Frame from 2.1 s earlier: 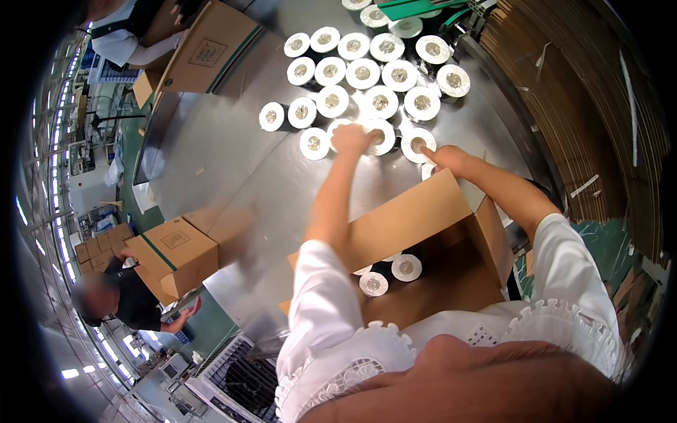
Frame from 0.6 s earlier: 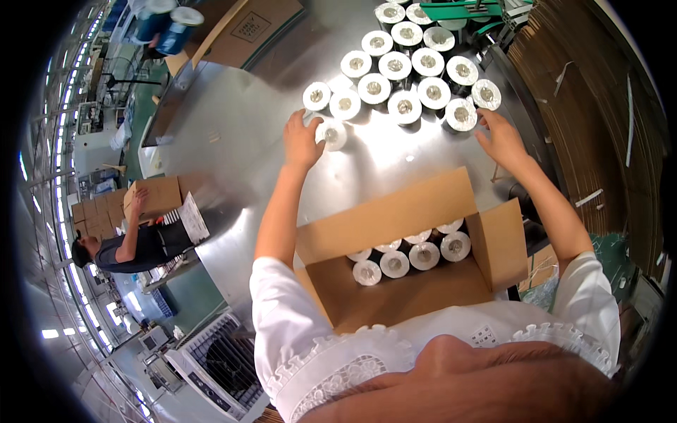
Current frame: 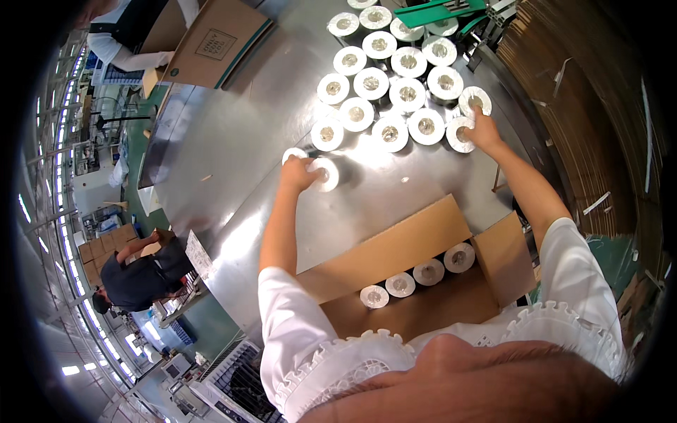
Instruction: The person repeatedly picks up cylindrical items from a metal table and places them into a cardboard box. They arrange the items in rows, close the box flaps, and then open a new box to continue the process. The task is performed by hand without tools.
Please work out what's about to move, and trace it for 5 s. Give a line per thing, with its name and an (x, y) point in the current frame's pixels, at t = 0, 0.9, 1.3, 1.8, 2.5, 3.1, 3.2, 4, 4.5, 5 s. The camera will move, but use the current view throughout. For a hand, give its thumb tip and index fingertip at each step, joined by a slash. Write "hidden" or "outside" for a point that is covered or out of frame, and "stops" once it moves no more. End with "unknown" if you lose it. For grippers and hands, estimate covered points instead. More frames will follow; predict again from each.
pair of blue-wrapped paper rolls: (310, 168) (349, 296) (357, 293) (357, 293) (357, 293) (357, 293) (357, 293) (357, 293) (357, 293) hidden
pair of blue-wrapped paper rolls: (469, 117) (390, 298) (388, 290) (388, 290) (388, 290) (388, 290) (388, 290) (388, 290) (388, 290) hidden
pair of blue-wrapped paper rolls: (373, 124) (373, 124) (373, 124) (374, 133) (441, 301) (409, 268) (419, 272) (436, 274) stops
pair of blue-wrapped paper rolls: hidden (444, 142) (444, 142) (444, 142) (491, 170) (445, 260) (455, 251) (477, 254) stops
pair of blue-wrapped paper rolls: hidden hidden hidden hidden hidden (396, 124) (396, 124) (393, 117) (377, 164) (357, 328)
pair of blue-wrapped paper rolls: hidden hidden hidden hidden hidden (449, 114) (449, 114) (448, 105) (477, 118) (449, 324)
left hand: (320, 173)/(311, 161) (358, 310)/(354, 302) (365, 208)/(360, 188) (387, 139)/(378, 126) (416, 309)/(415, 296) (417, 279)/(419, 263) (423, 287)/(427, 272) (404, 133)/(399, 114) (348, 183)/(346, 170) (371, 339)/(368, 324)
right hand: (466, 130)/(475, 104) (400, 304)/(394, 287) (440, 182)/(442, 163) (432, 148)/(460, 137) (510, 217)/(520, 169) (453, 277)/(448, 253) (460, 271)/(455, 244) (450, 124)/(446, 95) (486, 137)/(475, 102) (491, 331)/(475, 315)

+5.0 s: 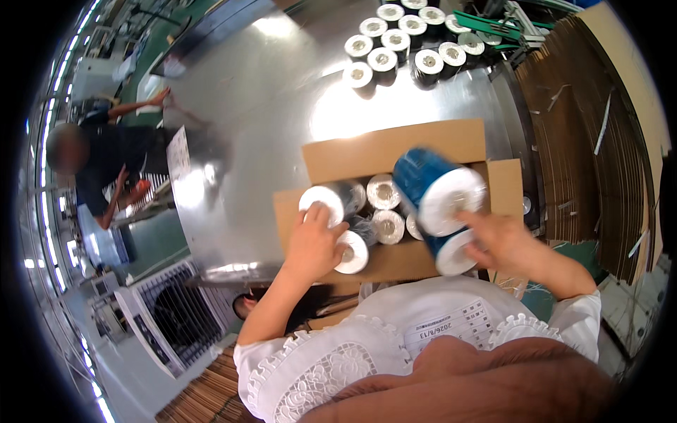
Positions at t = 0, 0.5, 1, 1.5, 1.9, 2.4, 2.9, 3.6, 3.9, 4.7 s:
cardboard box: (397, 206) (397, 206) (397, 206) (397, 206) (397, 206) (397, 206) (393, 202) (395, 197) (394, 224) (207, 252)
pair of blue-wrapped paper rolls: (442, 209) (378, 217) (378, 217) (378, 217) (378, 217) (378, 217) (378, 217) (378, 217) hidden hidden
pair of blue-wrapped paper rolls: hidden (373, 64) (367, 69) (362, 69) (470, 232) (427, 229) (425, 249) (425, 249) (425, 249) hidden
pair of blue-wrapped paper rolls: hidden (424, 68) (419, 71) (436, 83) (515, 100) (459, 215) (456, 200) hidden hidden hidden
left hand: (344, 246)/(345, 228) (346, 169)/(349, 161) (379, 62)/(358, 69) (341, 83)/(335, 82) (399, 212)/(403, 197) (413, 222)/(420, 210) (306, 239)/(282, 225) (397, 132)/(384, 117) (412, 187)/(395, 178) (342, 231)/(309, 220)
right hand: (472, 244)/(465, 211) (402, 204)/(395, 190) (408, 83)/(435, 75) (438, 96)/(438, 74) (537, 142)/(543, 98) (466, 230)/(461, 201) (497, 188)/(502, 187) (462, 200)/(464, 183) (457, 196)/(455, 181) (552, 83)/(557, 61)

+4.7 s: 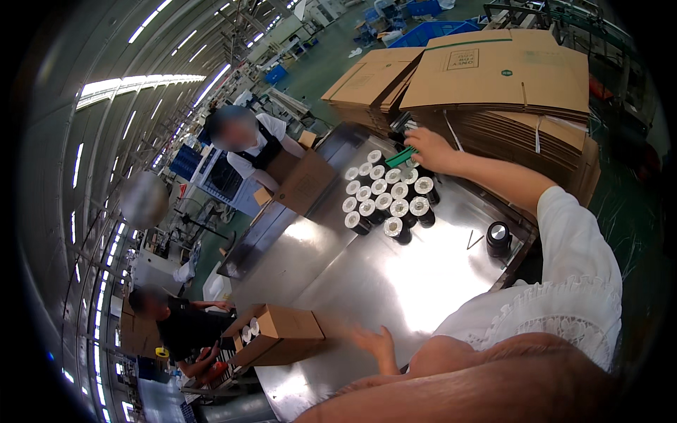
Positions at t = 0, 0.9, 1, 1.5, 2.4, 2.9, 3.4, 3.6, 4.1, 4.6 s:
cardboard box: (495, 72) (474, 77) (471, 79) (451, 119) (414, 284) (406, 304) (410, 307) (417, 283) (390, 298) (383, 291)
left hand: (379, 328)/(353, 326) (448, 340)/(431, 340) (450, 341)/(434, 341) (445, 279)/(427, 269) (385, 389)/(379, 381) (358, 355)/(335, 347) (353, 371)/(356, 369) (362, 357)/(364, 359) (389, 323)/(388, 319) (388, 309)/(384, 321)
right hand: (414, 159)/(406, 147) (413, 117)/(409, 113) (417, 119)/(412, 116) (443, 195)/(426, 185) (423, 293)/(418, 295) (426, 252)/(424, 242) (432, 237)/(435, 223) (454, 206)/(463, 193) (437, 267)/(446, 255) (393, 239)/(399, 241)

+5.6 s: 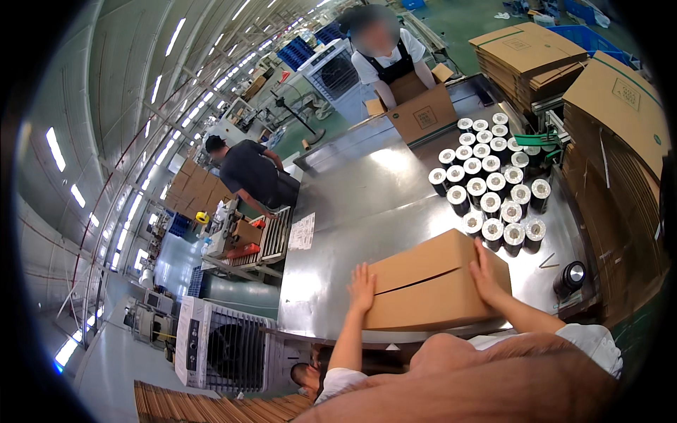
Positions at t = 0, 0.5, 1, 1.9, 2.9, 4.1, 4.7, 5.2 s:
cardboard box: (432, 286) (462, 294) (503, 260) (502, 271) (486, 306) (477, 304) stops
pair of blue-wrapped paper rolls: hidden hidden hidden hidden (484, 223) (464, 272) (445, 295) hidden
pair of blue-wrapped paper rolls: hidden hidden hidden hidden (527, 222) (550, 183) (468, 303) (465, 295)
left hand: (375, 276)/(364, 265) (383, 297)/(397, 298) (435, 295)/(435, 292) (425, 287)/(419, 288) (478, 255)/(468, 268) (447, 268)/(452, 270) (467, 317)/(464, 315) (503, 233)/(499, 220)
right hand: (475, 265)/(483, 244) (509, 282)/(505, 264) (439, 290)/(439, 292) (561, 246)/(574, 230) (540, 275)/(542, 264) (559, 222)/(566, 194) (466, 325)/(459, 314) (533, 231)/(542, 214)

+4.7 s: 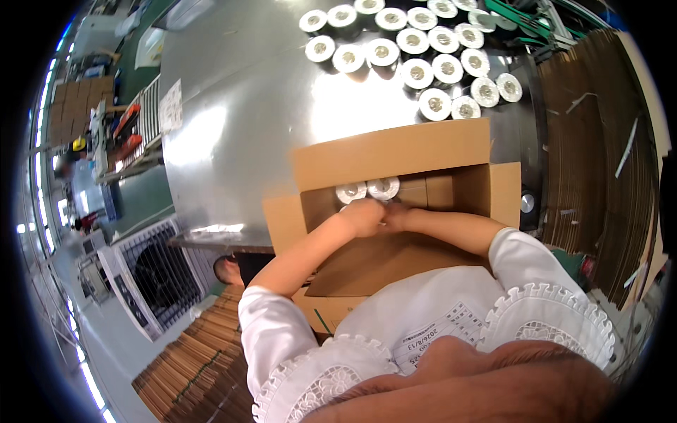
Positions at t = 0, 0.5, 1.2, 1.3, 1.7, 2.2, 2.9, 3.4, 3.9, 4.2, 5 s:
pair of blue-wrapped paper rolls: (426, 90) (426, 90) (377, 172) (394, 197) (407, 192) stops
pair of blue-wrapped paper rolls: (475, 100) (475, 102) (520, 99) (531, 96) (447, 221) (438, 184) stops
pair of blue-wrapped paper rolls: (365, 56) (365, 56) (365, 56) (365, 56) (365, 56) (365, 56) (355, 68) (359, 220) (328, 211) stops
pair of blue-wrapped paper rolls: hidden hidden hidden hidden hidden (470, 71) (476, 81) (523, 73) (364, 208) (362, 201) (362, 201)
pair of blue-wrapped paper rolls: hidden hidden hidden hidden hidden hidden hidden hidden (469, 60) (469, 60) (480, 84)
left hand: (382, 228)/(379, 220) (436, 108)/(433, 89) (359, 146)/(363, 134) (372, 170)/(378, 157) (413, 205)/(413, 195) (419, 206)/(425, 205) (369, 66)/(351, 67) (324, 203)/(332, 191) (332, 222)/(334, 211) (390, 133)/(386, 126) (426, 83)/(424, 70)
right hand: (381, 225)/(372, 207) (479, 119)/(495, 101) (522, 125)/(526, 100) (533, 125)/(540, 98) (476, 241)/(460, 216) (446, 182)/(440, 169) (468, 92)/(490, 77) (527, 108)/(543, 86) (376, 221)/(369, 192) (402, 181)/(396, 172) (474, 94)/(488, 81)

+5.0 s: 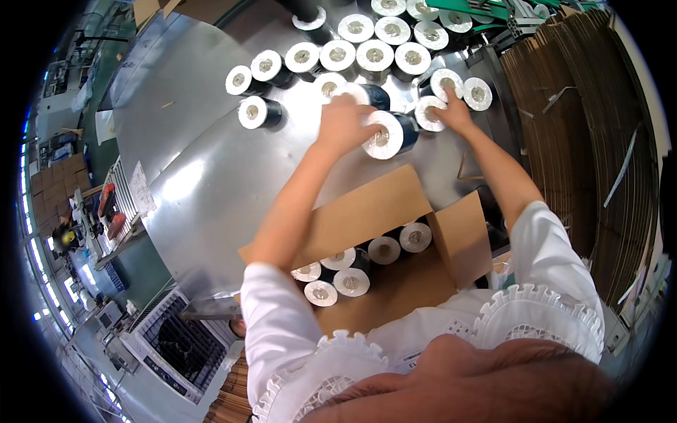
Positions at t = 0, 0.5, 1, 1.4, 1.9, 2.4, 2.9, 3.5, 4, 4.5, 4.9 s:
pair of blue-wrapped paper rolls: (372, 119) (378, 270) (371, 252) (368, 259) stops
pair of blue-wrapped paper rolls: (438, 99) (451, 226) (405, 253) (406, 244) stops
pair of blue-wrapped paper rolls: hidden hidden (362, 100) (362, 100) (361, 111) (358, 148) (275, 172) (291, 298) (276, 291) stops
pair of blue-wrapped paper rolls: hidden hidden (476, 121) (476, 93) (410, 106) (423, 144) (478, 121) (333, 285) (339, 280) stops
pair of blue-wrapped paper rolls: hidden hidden hidden hidden hidden hidden (395, 92) (395, 92) (395, 92) (398, 96) (430, 168)
left hand: (375, 129)/(370, 112) (386, 277)/(388, 260) (376, 264)/(376, 253) (368, 164)/(365, 151) (355, 113)/(359, 97) (364, 161)/(364, 143) (263, 200)/(252, 185) (298, 312)/(300, 302) (280, 195)/(272, 181) (342, 107)/(321, 99) (361, 104)/(362, 85)
right hand: (434, 108)/(447, 88) (480, 254)/(483, 229) (414, 267)/(403, 244) (484, 101)/(501, 94) (422, 121)/(419, 93) (427, 155)/(423, 127) (486, 145)/(498, 112) (349, 302)/(330, 278) (391, 109)/(410, 89) (398, 108)/(410, 86) (437, 181)/(433, 156)

